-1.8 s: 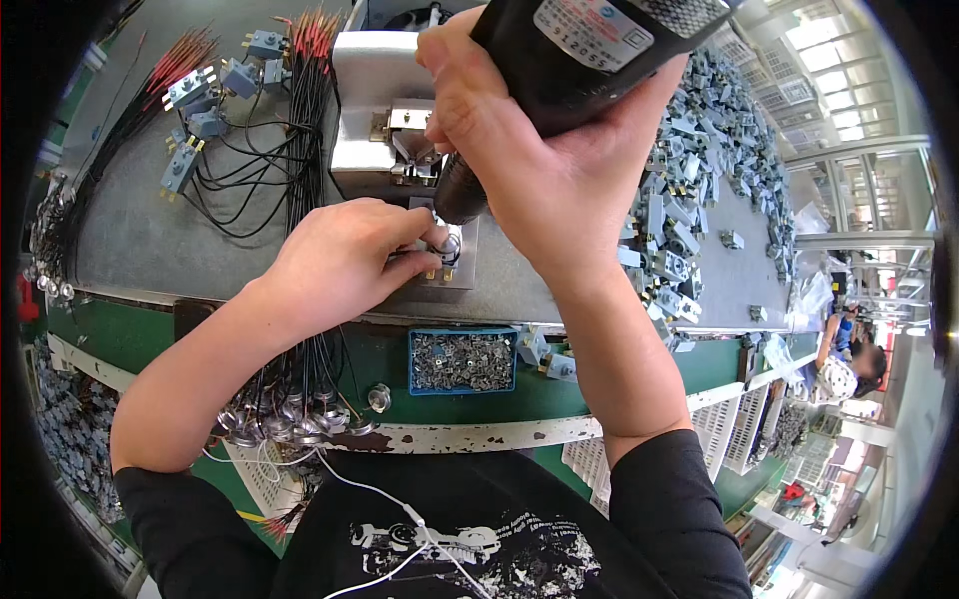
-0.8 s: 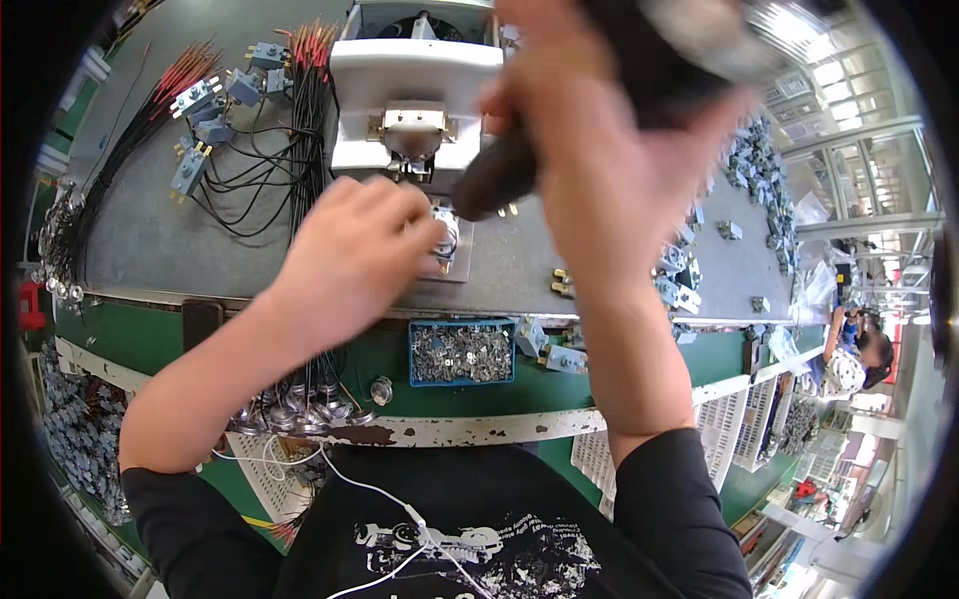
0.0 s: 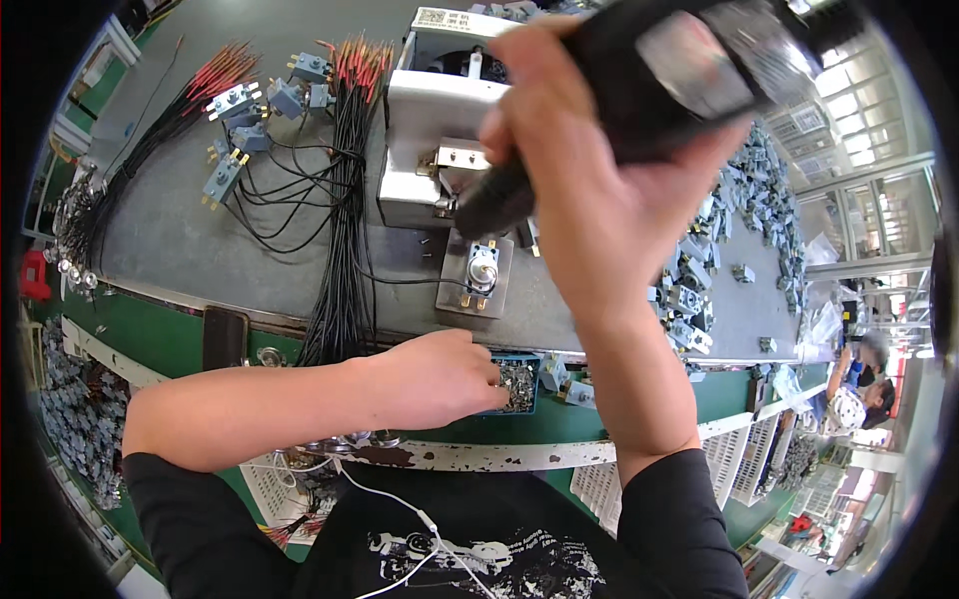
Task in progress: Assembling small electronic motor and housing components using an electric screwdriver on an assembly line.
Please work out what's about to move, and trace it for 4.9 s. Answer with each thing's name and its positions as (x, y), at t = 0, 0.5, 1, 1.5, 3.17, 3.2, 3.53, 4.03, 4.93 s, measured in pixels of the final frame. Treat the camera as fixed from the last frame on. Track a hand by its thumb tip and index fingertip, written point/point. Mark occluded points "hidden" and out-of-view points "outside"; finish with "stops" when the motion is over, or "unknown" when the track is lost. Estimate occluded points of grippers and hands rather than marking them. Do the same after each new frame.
black electric screwdriver: (637, 97) (743, 239) (714, 229) (702, 242) (725, 150) (697, 127) stops
blue-gray housing with wired metal disc: (481, 273) (491, 269) (486, 268) (485, 270) (477, 286) (476, 285) (268, 85) (233, 82) (239, 135)
blue-gray housing with brass terminals: hidden hidden hidden hidden (642, 293) (642, 293) (628, 262) (554, 246) (497, 275)
metal disc with black lead: (409, 414) (409, 414) (409, 414) (409, 414) (409, 414) (409, 414) (409, 414) (409, 414) (434, 424)
left hand: (469, 405)/(476, 397) (479, 294)/(467, 281) (478, 299)/(467, 282) (478, 300)/(474, 267) (456, 314)/(491, 274) (456, 312)/(494, 271) (221, 95)/(256, 56) (255, 80)/(243, 55) (379, 372)/(386, 354)
right hand: (502, 37)/outside (714, 176)/(678, 151) (670, 182)/(668, 137) (631, 190)/(651, 134) (722, 147)/(801, 147) (725, 161)/(813, 179) (633, 272)/(616, 249) (564, 276)/(539, 189) (494, 307)/(505, 237)

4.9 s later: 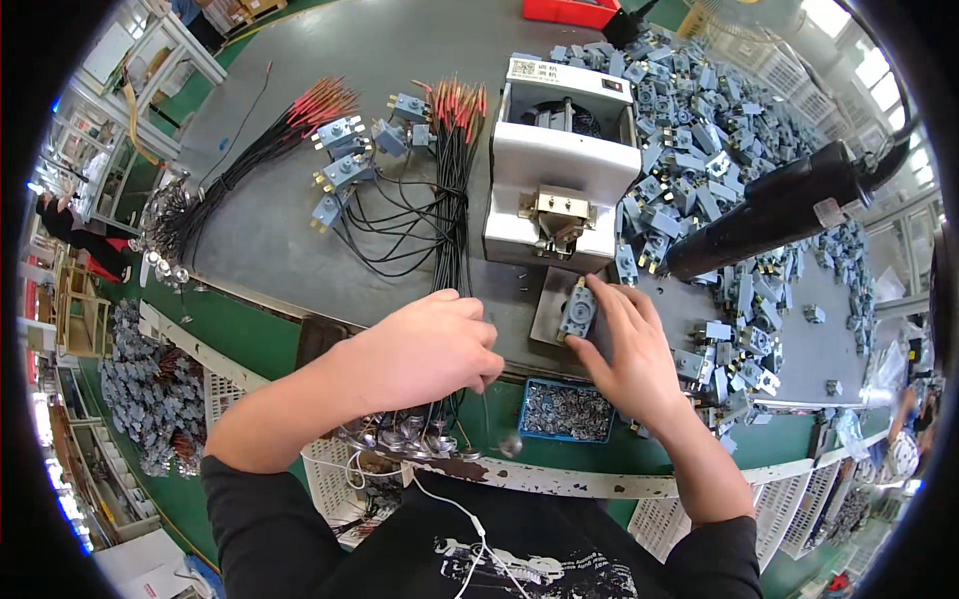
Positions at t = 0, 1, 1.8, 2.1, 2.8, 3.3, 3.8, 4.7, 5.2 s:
black electric screwdriver: (772, 210) (772, 210) (772, 210) (772, 210) (772, 210) (772, 210) (734, 157) (622, 104) (745, 179)
metal disc with black lead: (509, 443) (630, 335) (624, 329) (626, 334) (611, 374) (588, 336) (581, 312) stops
left hand: (465, 392)/(472, 377) (523, 321)/(556, 315) (532, 340)/(516, 331) (549, 368)/(531, 356) (546, 370)/(576, 378) (540, 360)/(554, 348) (552, 324)/(559, 307) stops
right hand: (574, 341)/(587, 277) (616, 362)/(619, 311) (601, 347)/(618, 308) (621, 334)/(609, 313) (608, 397)/(596, 363) (632, 347)/(633, 320) (706, 171)/(764, 116) (535, 95)/(647, 38) (653, 176)/(669, 156)

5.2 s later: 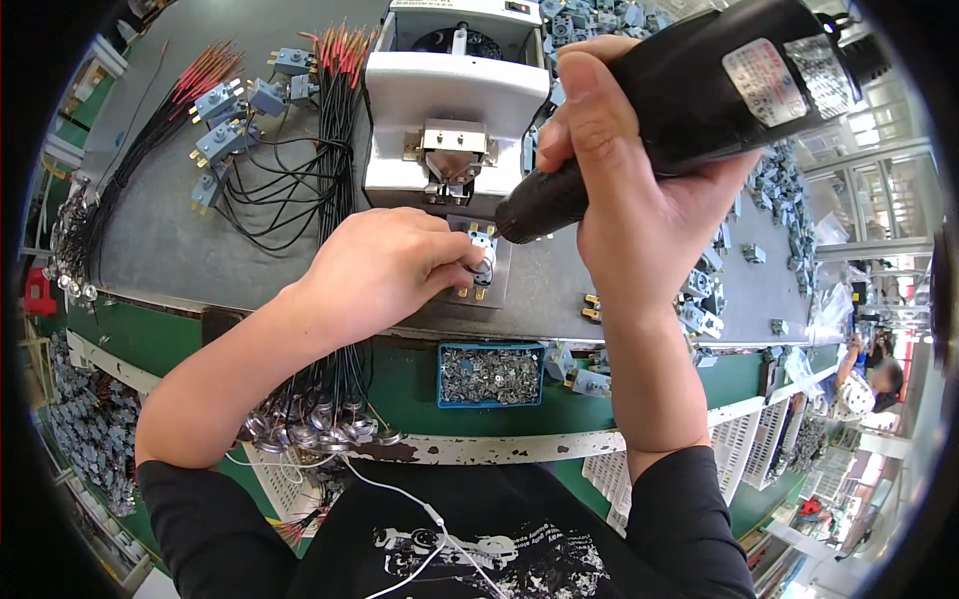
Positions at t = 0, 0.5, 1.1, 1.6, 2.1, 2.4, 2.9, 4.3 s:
black electric screwdriver: (682, 108) (616, 97) (614, 105) (586, 46) (639, 88) (708, 162) (704, 196) (646, 145)
left hand: (463, 282)/(466, 263) (462, 282)/(462, 263) (465, 283)/(466, 265) (454, 392)/(453, 389) (475, 401)/(478, 394) (456, 282)/(461, 277) (469, 290)/(464, 277) (468, 286)/(468, 244)
right hand: (566, 84)/(587, 63) (497, 86)/(540, 64) (476, 109)/(504, 84) (438, 15)/outside (490, 67)/(517, 31) (644, 107)/(621, 67) (624, 143)/(621, 111) (514, 169)/(540, 135)

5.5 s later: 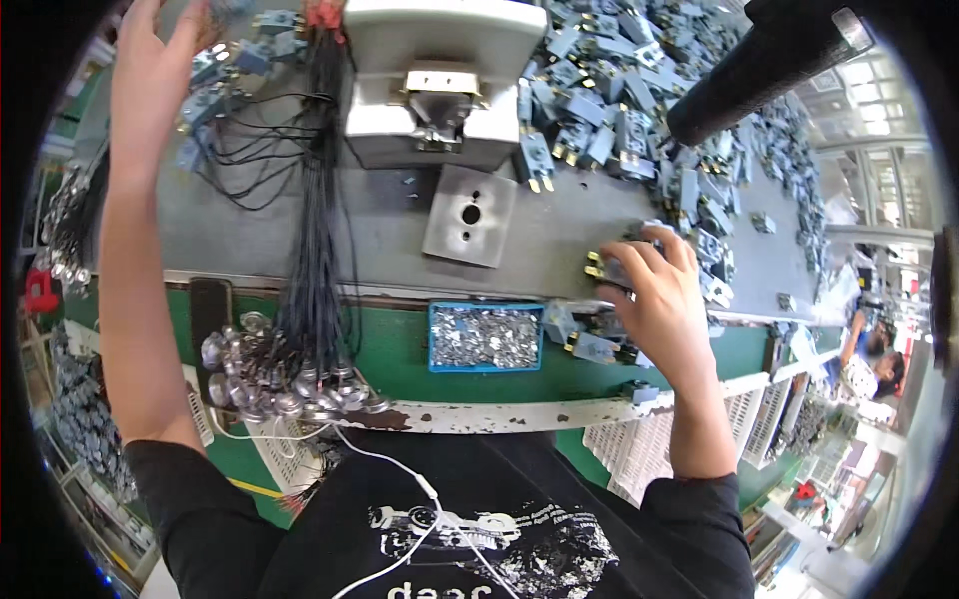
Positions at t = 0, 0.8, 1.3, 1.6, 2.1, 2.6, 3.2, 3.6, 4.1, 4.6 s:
blue-gray housing with brass terminals: (222, 15) (261, 34) stops
blue-gray housing with brass terminals: (614, 270) (481, 215) (474, 212) (480, 208) (472, 218) (479, 205) stops
metal disc with black lead: hidden hidden (405, 386) (437, 384) (438, 385) (442, 378) (524, 338) (583, 306) (527, 260) (541, 290)
metal disc with black lead: hidden hidden (429, 375) (464, 370) (465, 371) (473, 366) (463, 359) stops
left hand: (208, 3)/outside (351, 310)/(354, 304) (387, 300)/(377, 282) (389, 291)/(379, 274) (389, 292)/(374, 276) (391, 286)/(394, 268) (370, 293)/(378, 268) (413, 260)/(444, 223) (427, 294)/(429, 273) (447, 278)/(475, 275)
right hand: (612, 287)/(616, 246) (464, 244)/(461, 190) (467, 239)/(469, 178) (466, 234)/(475, 177) (486, 245)/(487, 197) (466, 254)/(493, 204) (483, 321)/(463, 297) (532, 271)/(536, 235) (510, 288)/(492, 268) (523, 320)/(507, 255)

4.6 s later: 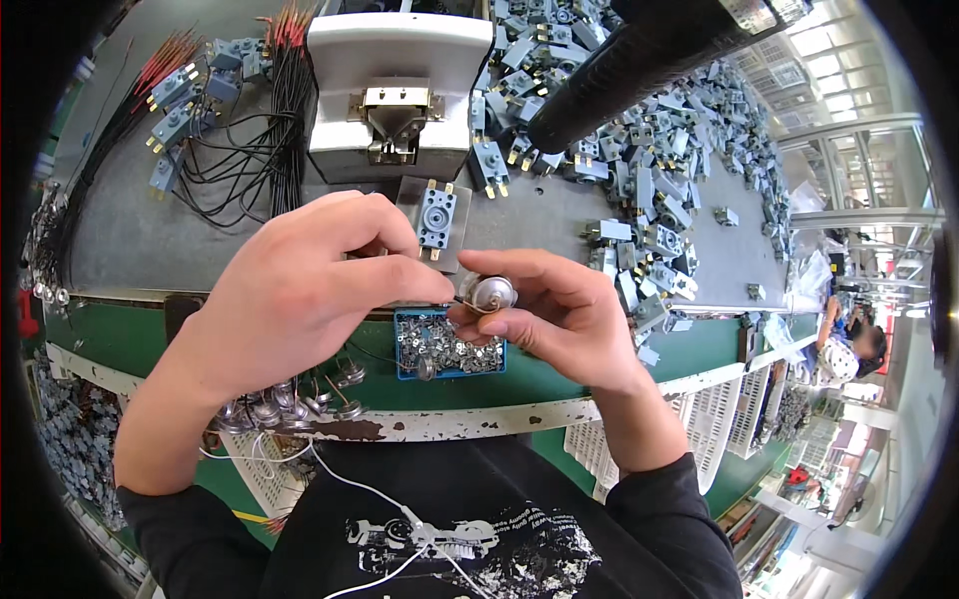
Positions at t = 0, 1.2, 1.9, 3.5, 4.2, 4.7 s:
black electric screwdriver: (652, 52) (652, 52) (652, 52) (596, 35) (554, 30) (490, 21)
metal disc with black lead: (493, 294) (398, 324) (439, 204) (418, 204) stops
left hand: (401, 288)/(426, 282) (388, 366)/(408, 340) (411, 242)/(409, 218) (420, 245)/(417, 217) stops
right hand: (478, 324)/(459, 263) (436, 248)/(434, 202) (720, 36)/(770, 14) (464, 3)/outside (390, 44)/outside (336, 62)/outside

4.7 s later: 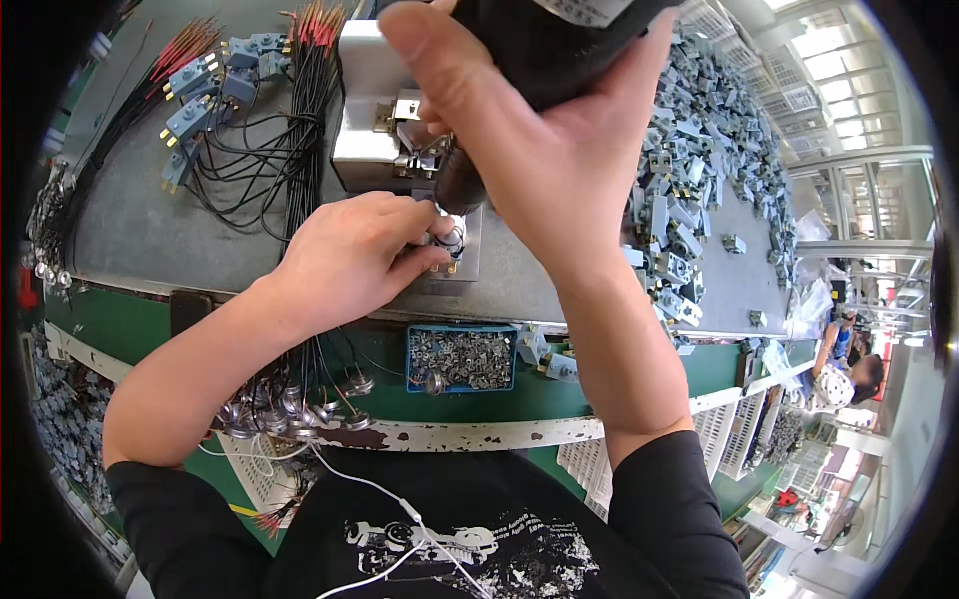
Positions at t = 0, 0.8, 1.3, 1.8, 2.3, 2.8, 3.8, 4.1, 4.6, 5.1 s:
black electric screwdriver: (532, 52) (575, 68) (569, 66) (599, 76) (523, 87) (697, 150) (667, 75) (715, 172) (685, 177) (669, 173)
left hand: (436, 261)/(431, 234) (436, 262)/(430, 234) (439, 261)/(430, 236) (433, 263)/(427, 234) (435, 263)/(430, 235) (452, 371)/(452, 370) (433, 270)/(442, 258) (438, 264)/(436, 250) (447, 265)/(441, 232) (446, 267)/(448, 229)
right hand: (379, 87)/outside (452, 72)/outside (446, 136)/(445, 76) (428, 112)/outside (402, 75)/outside (493, 42)/(576, 7) outside (699, 82)/(669, 68) (633, 116)/(620, 81) (627, 100)/(702, 40)

